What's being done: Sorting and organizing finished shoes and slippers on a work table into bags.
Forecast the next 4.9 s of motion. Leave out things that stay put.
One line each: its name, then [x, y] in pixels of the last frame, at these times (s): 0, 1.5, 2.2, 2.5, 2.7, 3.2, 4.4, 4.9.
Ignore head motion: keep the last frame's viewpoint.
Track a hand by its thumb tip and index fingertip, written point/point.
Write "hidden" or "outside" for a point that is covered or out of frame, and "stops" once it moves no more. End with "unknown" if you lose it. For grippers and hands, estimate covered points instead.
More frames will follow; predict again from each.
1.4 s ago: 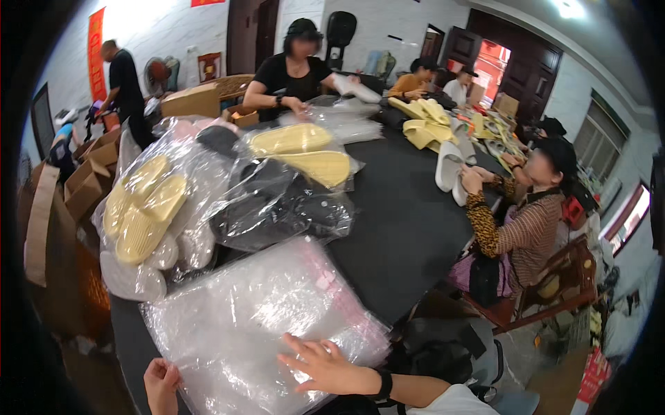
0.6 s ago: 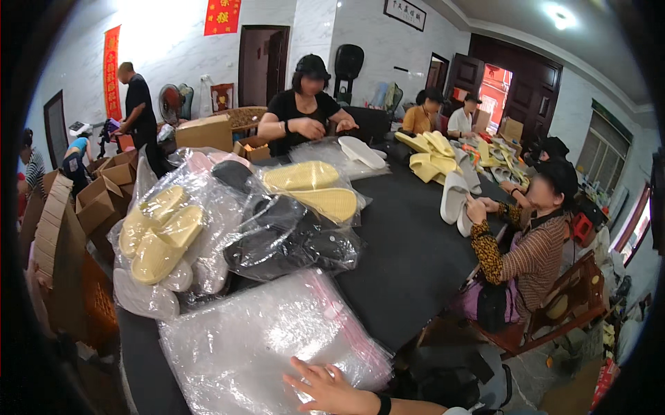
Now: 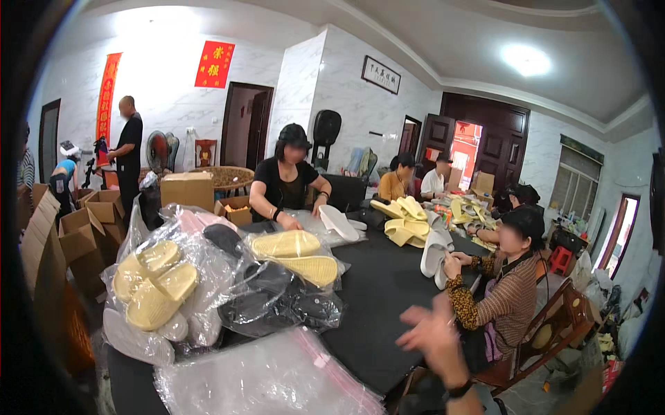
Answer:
stack of clear plastic bags: [265, 384] [266, 399] stops
pair of yellow slippers: [154, 283] [154, 283] [154, 283] [154, 283] [156, 278] [145, 249] [256, 392] [256, 392]
clear plastic slipper bag: [154, 280] [154, 280] [154, 280] [154, 280] [156, 278] [146, 249] [265, 390] [265, 390]
left hand: outside outside outside [168, 368]/[163, 358] [127, 301]/[131, 312] [134, 316]/[129, 293] [137, 393]/[131, 375] outside
right hand: [418, 332]/[430, 301] [357, 413]/[370, 381] outside/[306, 412] outside outside outside outside outside

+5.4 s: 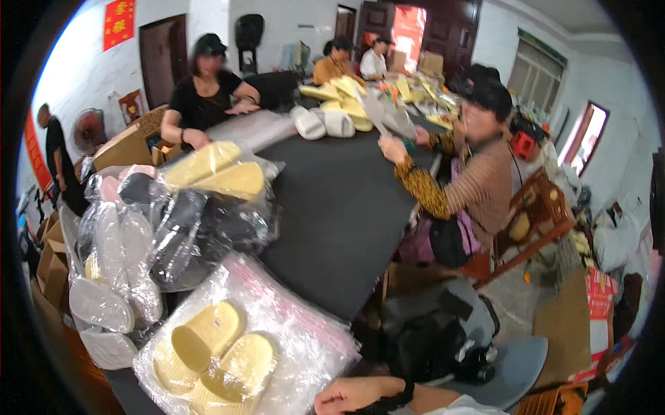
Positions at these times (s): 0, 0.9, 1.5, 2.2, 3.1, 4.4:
clear plastic slipper bag: [226, 353] [226, 353] [226, 353] [226, 353] [226, 353] [224, 367]
right hand: [322, 412]/outside [377, 301]/[371, 307] [338, 282]/[335, 286] [358, 260]/[360, 261] [335, 273]/[331, 276] [317, 303]/[307, 299]

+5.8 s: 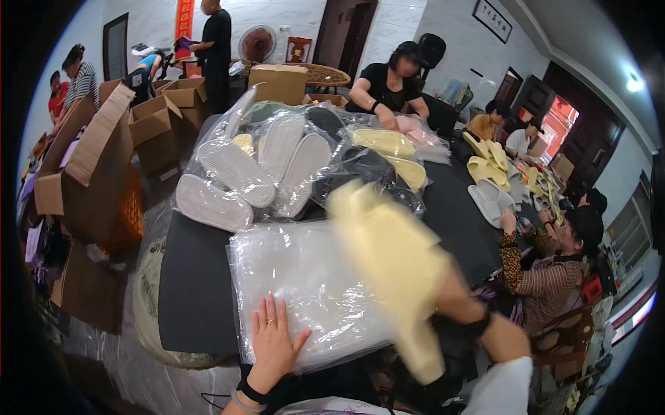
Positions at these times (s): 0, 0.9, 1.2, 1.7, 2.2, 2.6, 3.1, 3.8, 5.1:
pair of yellow slippers: [393, 270] [358, 300] [354, 300] [355, 300] [290, 300] [342, 267] [459, 229] stops
left hand: [307, 332]/[285, 304] [307, 331]/[280, 301] [256, 239]/[239, 230] [270, 258]/[261, 234] [284, 323]/[274, 301] [282, 322]/[258, 294] [278, 325]/[254, 296] [262, 317]/[246, 291] [290, 322]/[266, 297]
right hand: [400, 287]/[393, 268] [357, 309]/[366, 304] [353, 306]/[363, 303] [355, 308]/[366, 310] [299, 310]/[302, 306] [344, 265]/[350, 271] [465, 227]/[471, 218] [308, 314]/[306, 305] [322, 317]/[320, 311]

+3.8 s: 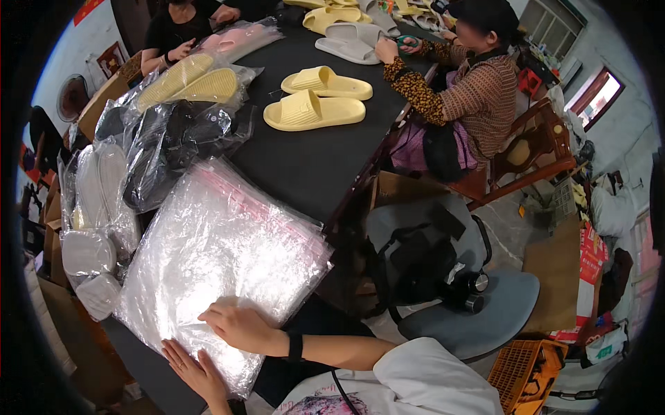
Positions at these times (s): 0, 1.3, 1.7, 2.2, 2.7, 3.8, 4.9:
pair of light grey slippers: [93, 272] [93, 272] [93, 272] [93, 272] [93, 272] [93, 280] [166, 280]
clear plastic slipper bag: [93, 274] [93, 274] [93, 274] [93, 274] [93, 274] [94, 277] [170, 274]
left hand: [198, 352]/[170, 341] [213, 342]/[181, 335] [214, 343]/[182, 337] [214, 345]/[180, 338] [214, 342]/[182, 336] [211, 338]/[181, 331] [202, 351]/[171, 347]
right hand: [214, 326]/[206, 319] [226, 319]/[220, 314] [225, 322]/[215, 319] [222, 323]/[213, 320] [231, 367]/[231, 368] [94, 237]/[98, 236] [257, 211]/[259, 194]

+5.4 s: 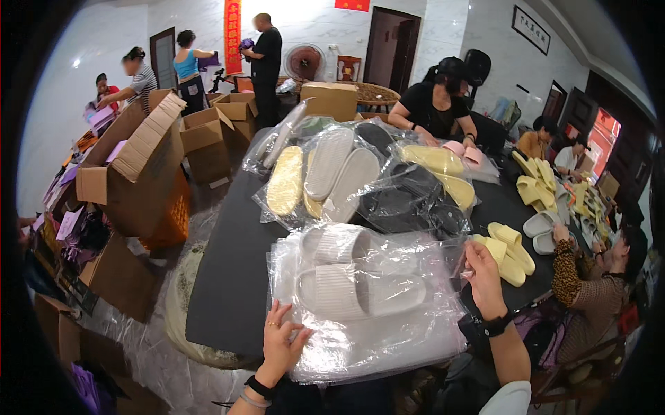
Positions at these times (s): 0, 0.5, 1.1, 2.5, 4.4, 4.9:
pair of light grey slippers: [355, 272] [351, 287] [358, 291] [344, 286] [355, 321] [503, 302]
clear plastic slipper bag: [369, 275] [364, 287] [379, 286] [364, 292] [398, 295] hidden
left hand: [310, 332]/[301, 329] [286, 335]/[284, 338] [288, 336]/[285, 333] [301, 343]/[296, 348] [329, 364]/[314, 320] [326, 358]/[301, 312]
right hand: [474, 247]/[465, 249] [461, 263]/[438, 301] [477, 231]/[476, 227] [362, 289]/[356, 280] outside [505, 304]/[501, 292]

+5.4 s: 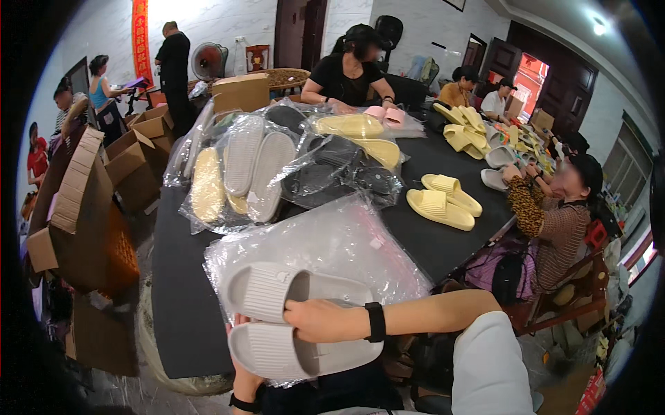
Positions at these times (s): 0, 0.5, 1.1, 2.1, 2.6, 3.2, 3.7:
pair of light grey slippers: [296, 322] [377, 252] [357, 284] [356, 282] [288, 303] [403, 237] [439, 213]
left hand: [280, 350]/[262, 322] [293, 346]/[257, 316] [233, 264]/[217, 248] [257, 344]/[226, 317] [262, 341]/[239, 313] [259, 343]/[231, 319] [240, 341]/[222, 317]
right hand: [303, 326]/[290, 317] [386, 243]/[388, 238] [365, 284]/[364, 263] [352, 281]/[353, 268] [283, 299]/[278, 295] [410, 227]/[409, 226] [387, 277]/[384, 265]

